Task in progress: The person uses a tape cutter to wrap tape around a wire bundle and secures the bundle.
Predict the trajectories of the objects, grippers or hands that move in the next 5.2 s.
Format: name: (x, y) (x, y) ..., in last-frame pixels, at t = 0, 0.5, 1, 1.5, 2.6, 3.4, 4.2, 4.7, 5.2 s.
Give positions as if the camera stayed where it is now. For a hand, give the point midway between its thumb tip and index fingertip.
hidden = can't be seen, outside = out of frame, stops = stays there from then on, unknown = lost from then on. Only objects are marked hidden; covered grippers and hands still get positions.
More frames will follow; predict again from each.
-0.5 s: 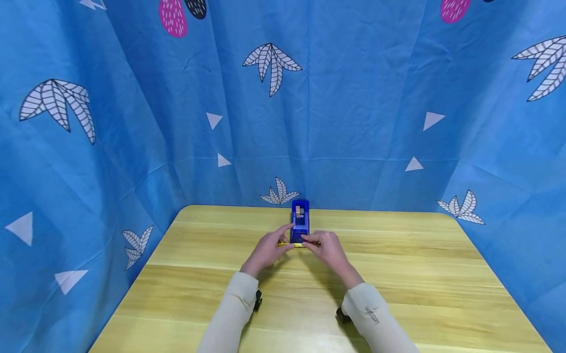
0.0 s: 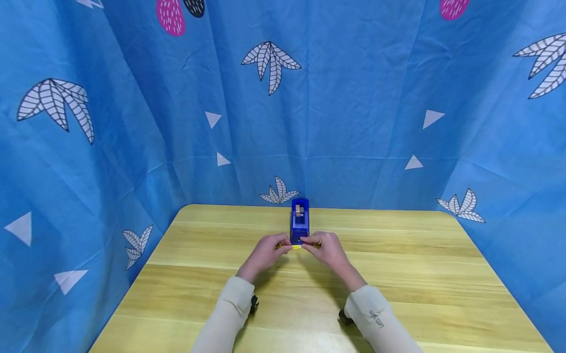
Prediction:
right hand: (302, 241) (301, 244) (301, 247) (301, 248) (302, 251) (307, 253) (313, 253) (315, 251) (318, 248)

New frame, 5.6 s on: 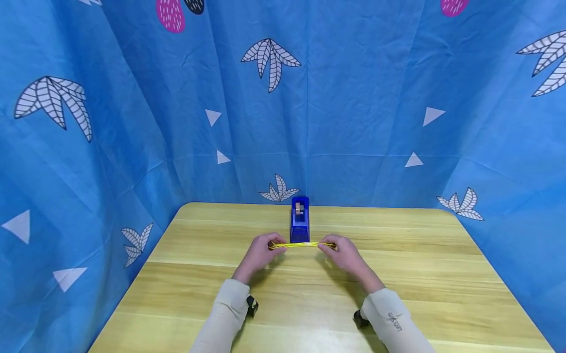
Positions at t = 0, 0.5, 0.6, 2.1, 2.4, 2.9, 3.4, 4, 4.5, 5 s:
left hand: (288, 245) (286, 247) (286, 247) (283, 252) (283, 253) (283, 252) (283, 252) (283, 253) (284, 252) (268, 243)
right hand: (320, 246) (320, 247) (320, 247) (319, 253) (320, 253) (320, 254) (321, 254) (321, 255) (321, 255) (340, 251)

